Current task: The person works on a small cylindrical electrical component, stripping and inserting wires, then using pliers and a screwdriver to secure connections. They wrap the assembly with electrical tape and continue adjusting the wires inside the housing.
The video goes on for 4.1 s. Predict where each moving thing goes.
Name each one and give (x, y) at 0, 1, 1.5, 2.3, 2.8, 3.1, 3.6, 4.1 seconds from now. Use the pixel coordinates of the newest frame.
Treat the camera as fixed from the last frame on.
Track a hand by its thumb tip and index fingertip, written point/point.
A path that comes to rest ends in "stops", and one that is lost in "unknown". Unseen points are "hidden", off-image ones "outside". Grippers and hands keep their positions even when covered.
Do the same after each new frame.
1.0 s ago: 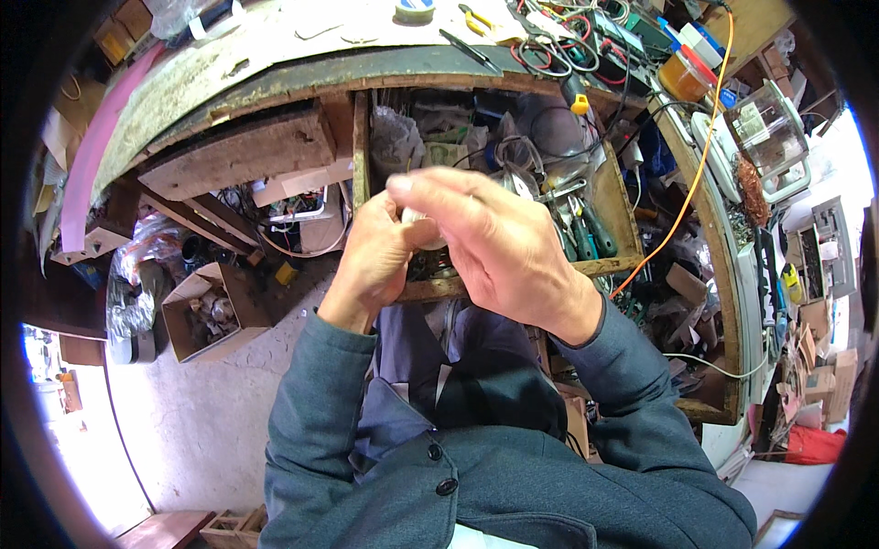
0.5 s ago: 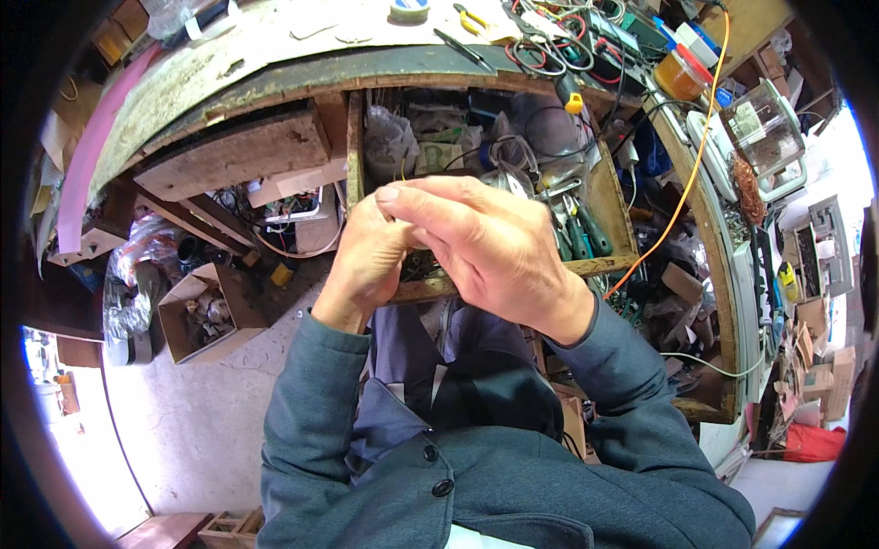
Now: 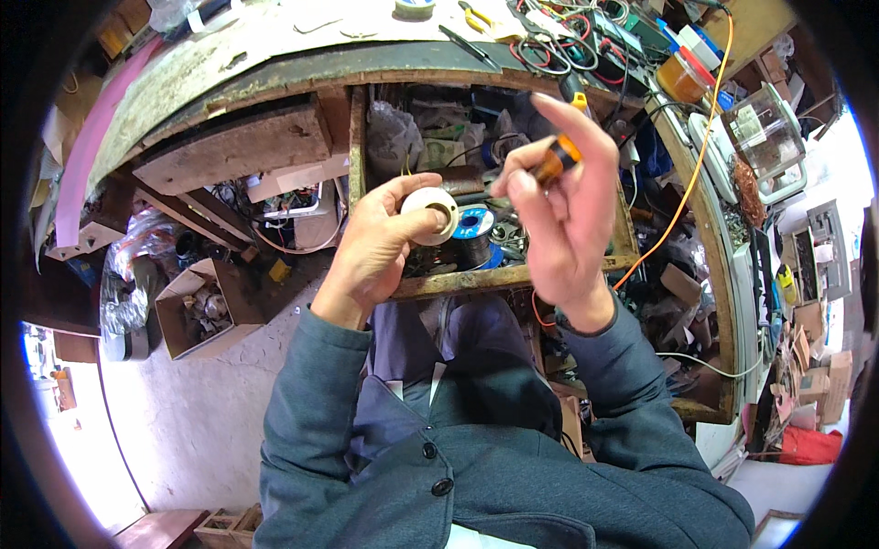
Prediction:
white cylindrical socket with yellow wires: (430, 215) (455, 195) (455, 186) (457, 192) (450, 196) (464, 214) (474, 225) (472, 226)
screwdriver with amber and black handle: (547, 167) (518, 185) (520, 197) (524, 208) (518, 197) (569, 175) (553, 226) (524, 245)
left hand: (441, 215)/(440, 180) (439, 199)/(426, 157) (448, 219)/(439, 191) (457, 232)/(466, 205) (452, 243)/(464, 210) (466, 249)/(473, 223) (480, 261)/(485, 244) (476, 258)/(481, 243)
right hand: (503, 182)/(514, 117) (467, 202)/(472, 184) (473, 194)/(480, 181) (478, 205)/(480, 189) (483, 202)/(489, 181) (547, 176)/(540, 170) (519, 235)/(538, 208) (496, 255)/(522, 222)

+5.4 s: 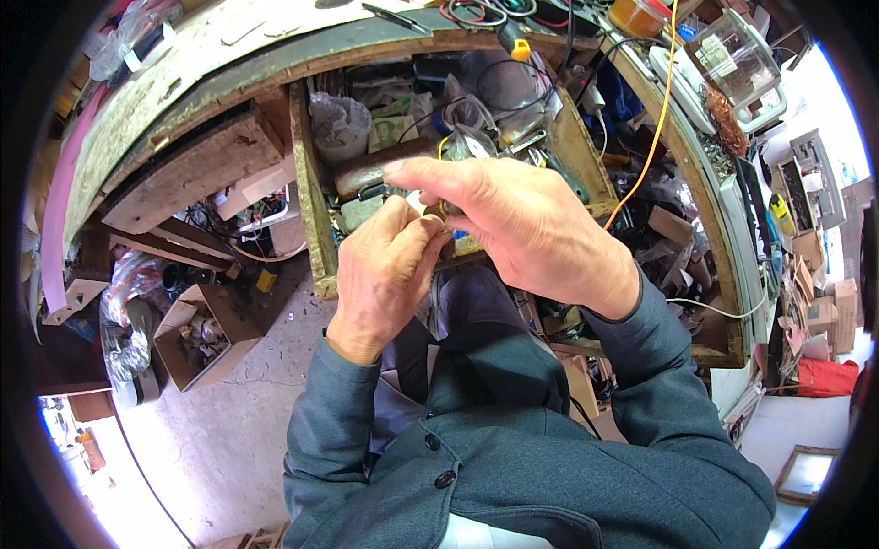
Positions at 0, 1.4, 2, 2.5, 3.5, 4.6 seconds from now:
left hand: (443, 240)/(436, 225) (438, 258)/(451, 233) (436, 251)/(443, 228) stops
right hand: (455, 225)/(400, 176) (457, 211)/(409, 165) (457, 228)/(392, 192) (445, 233)/(363, 211) (433, 238)/(359, 197) (430, 229)/(359, 192)

